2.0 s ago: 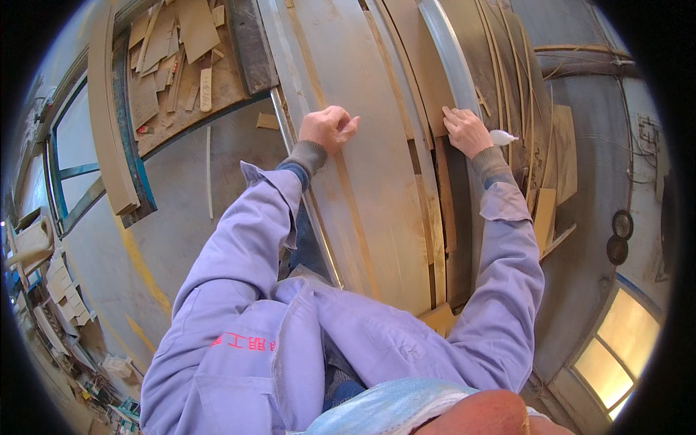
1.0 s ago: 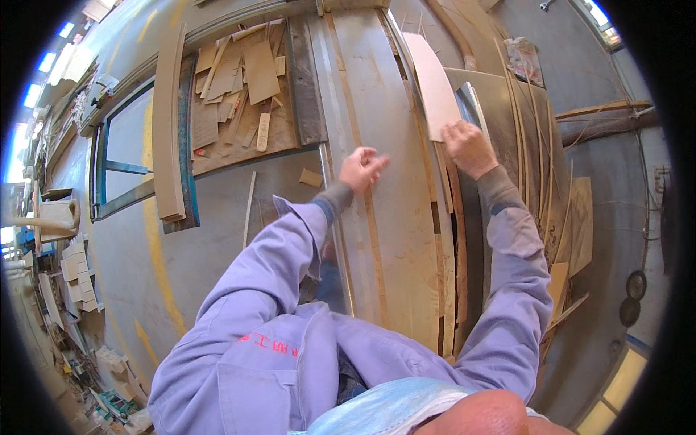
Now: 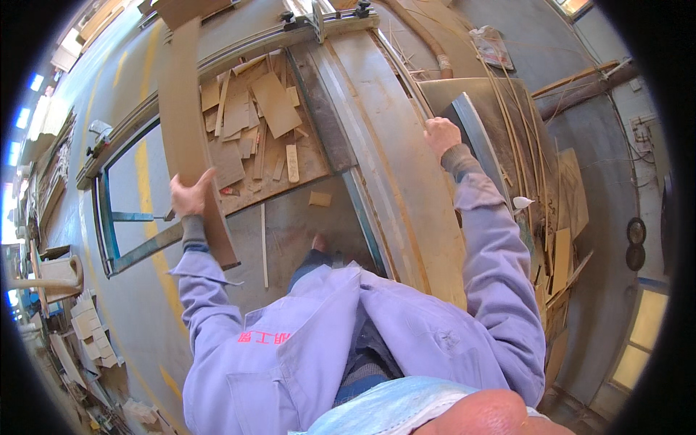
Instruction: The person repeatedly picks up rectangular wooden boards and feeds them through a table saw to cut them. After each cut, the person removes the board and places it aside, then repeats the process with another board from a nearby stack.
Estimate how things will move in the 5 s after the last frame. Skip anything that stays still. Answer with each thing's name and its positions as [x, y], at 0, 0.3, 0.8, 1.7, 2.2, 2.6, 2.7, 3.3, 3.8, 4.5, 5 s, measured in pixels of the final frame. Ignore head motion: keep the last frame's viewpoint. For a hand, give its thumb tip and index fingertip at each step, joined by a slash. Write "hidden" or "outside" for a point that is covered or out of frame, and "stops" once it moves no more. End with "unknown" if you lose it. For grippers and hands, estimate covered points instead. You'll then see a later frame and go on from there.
long brown fibreboard panel: [185, 136] [182, 139] [191, 135] [202, 147] [221, 152] [217, 162] [218, 178] [341, 330] stops
sliding saw table with frame: [391, 158] [391, 158] [391, 158] [391, 158] [391, 158] [465, 283] [461, 285] [435, 285] [505, 328] hidden hidden
left hand: [212, 170]/[183, 171] [197, 182]/[172, 188] [204, 181]/[179, 187] [206, 184]/[176, 190] [209, 191]/[173, 196] [216, 190]/[175, 199] [216, 196]/[175, 202] [217, 355]/[190, 365] outside outside outside
right hand: [427, 133]/[428, 130] [438, 131]/[440, 130] [436, 125]/[439, 126] [400, 67]/[400, 65] [390, 286]/[392, 276] [410, 317]/[414, 308] [405, 317]/[408, 308] [402, 324]/[400, 318] [462, 360]/[461, 359] [407, 397]/[400, 396] [386, 408]/[378, 411]

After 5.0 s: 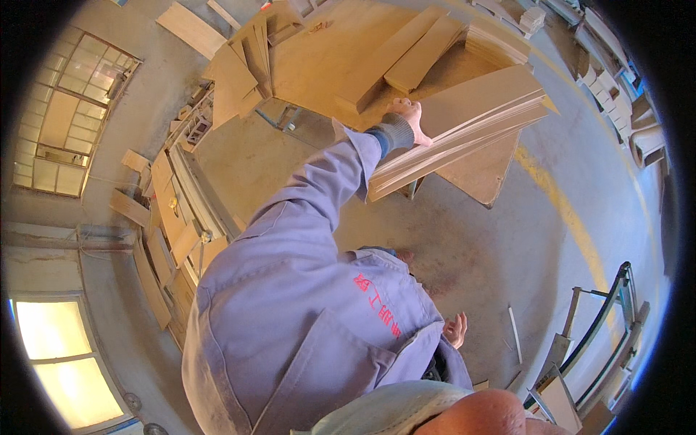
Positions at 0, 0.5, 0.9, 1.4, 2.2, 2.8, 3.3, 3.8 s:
long brown fibreboard panel: [462, 109] [465, 116] [454, 108] [452, 110] [469, 121] [574, 245] [535, 421] outside
left hand: [427, 145]/[412, 109] [429, 146]/[413, 112] [417, 141]/[402, 102] [415, 136]/[403, 92] [459, 104]/[457, 104] [550, 207]/[553, 216] [597, 317]/[598, 322] [585, 404]/[588, 400]
right hand: [450, 323]/[458, 317] [448, 327]/[455, 320] [444, 316]/[453, 308] [438, 315]/[447, 307] [451, 285]/[475, 273] [475, 324]/[499, 329] outside outside

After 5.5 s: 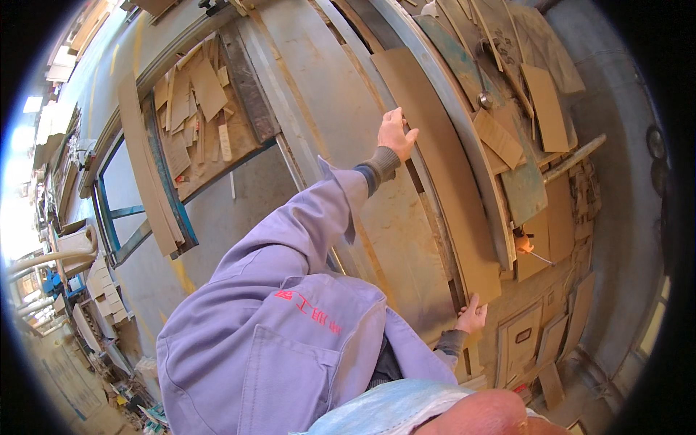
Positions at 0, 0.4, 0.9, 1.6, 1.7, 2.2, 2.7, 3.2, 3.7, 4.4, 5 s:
long brown fibreboard panel: [446, 163] [446, 160] [437, 159] [451, 158] [441, 155] [443, 157] [440, 154] [449, 155] [436, 149] [443, 145] [441, 143]
left hand: [415, 131]/[400, 111] [417, 127]/[399, 107] [414, 131]/[393, 112] [422, 121]/[404, 111] [412, 116]/[397, 110] [412, 117]/[394, 107] [411, 113]/[394, 105] [424, 116]/[408, 110] [409, 107]/[392, 101] [411, 101]/[393, 91] [444, 188]/[422, 165]
right hand: [477, 294]/[482, 294] [468, 297]/[488, 291] [465, 291]/[484, 287] [474, 298]/[486, 294] [472, 294]/[486, 287] [473, 292]/[486, 286] [474, 290]/[487, 284] [477, 295]/[489, 290] [474, 288]/[487, 282] [475, 280]/[486, 276] [474, 277]/[485, 273]

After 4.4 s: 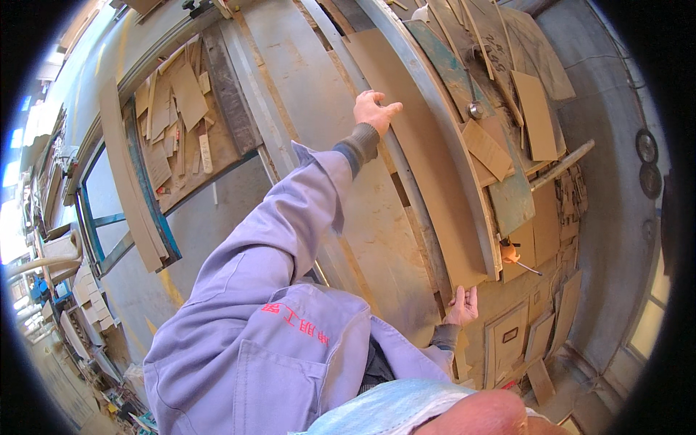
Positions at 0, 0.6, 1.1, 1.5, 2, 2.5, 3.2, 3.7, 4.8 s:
long brown fibreboard panel: [430, 152] [428, 150] [427, 141] [420, 130] [415, 116] [404, 100] [392, 86] [400, 81] [391, 71]
left hand: [399, 107]/[381, 97] [430, 197]/[408, 172] [430, 183]/[404, 162] [425, 163]/[398, 147] [423, 143]/[394, 130] [410, 122]/[381, 112] [390, 100]/[365, 93] [401, 102]/[375, 90] [407, 124]/[380, 103]
right hand: [460, 288]/[472, 283] [460, 285]/[471, 280] [459, 276]/[464, 274] [456, 265]/[459, 265] [454, 249]/[457, 250] [444, 234]/[450, 229] [429, 214]/[440, 207] [438, 205]/[447, 200] [427, 183]/[432, 187]

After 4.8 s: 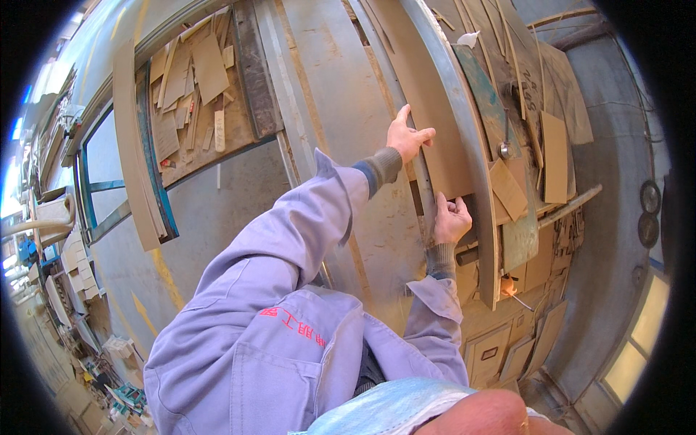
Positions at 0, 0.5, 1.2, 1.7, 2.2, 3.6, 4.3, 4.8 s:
long brown fibreboard panel: [424, 78] [421, 74] [421, 78] [429, 70] [385, 104] [315, 95] [254, 99] [221, 113]
sliding saw table with frame: [339, 114] [339, 114] [339, 114] [339, 114] [318, 170] [233, 196] [168, 208] [129, 220]
left hand: [432, 134]/[407, 108] [425, 137]/[408, 107] [427, 189]/[422, 159] [433, 177]/[427, 152] [403, 182]/[392, 162] [292, 223]/[282, 216] [234, 229]/[226, 226] [204, 246]/[198, 244]
right hand: [440, 195]/[444, 200] [438, 182]/[451, 187] [438, 176]/[446, 180] [442, 169]/[451, 169] [428, 177]/[424, 163] [369, 171]/[364, 159] [315, 177]/[310, 164] [282, 191]/[279, 178]

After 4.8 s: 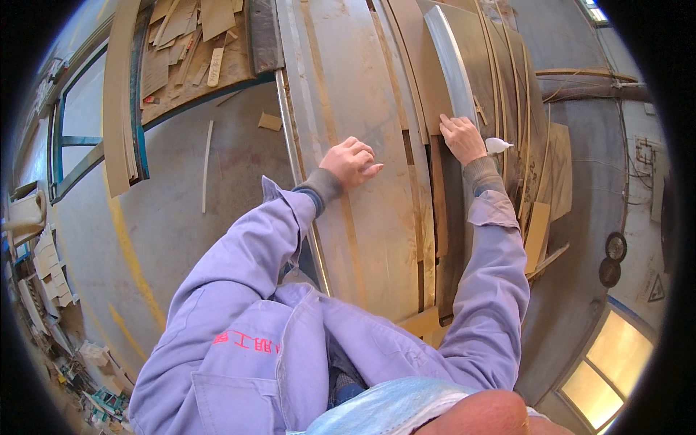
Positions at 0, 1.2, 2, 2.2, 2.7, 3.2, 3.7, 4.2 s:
long brown fibreboard panel: [424, 60] [403, 39] [185, 32] [104, 61] [69, 82] [66, 89] [83, 120] [83, 120]
thin wooden offcut strip: [407, 65] [407, 65] outside outside outside outside hidden hidden
sliding saw table with frame: [348, 103] [339, 65] [339, 65] [339, 65] [339, 65] [339, 65] [153, 148] [232, 197]
left hand: [378, 166]/[367, 164] [324, 93]/[338, 109] [92, 111]/[94, 104] [54, 123]/[54, 123] [33, 120]/[33, 127] [42, 151]/[28, 145] [51, 206]/[30, 207] [132, 303]/[106, 297]
right hand: [449, 134]/[445, 124] [389, 106]/[389, 96] [338, 21]/[349, 16] [320, 24]/[331, 24] outside unknown

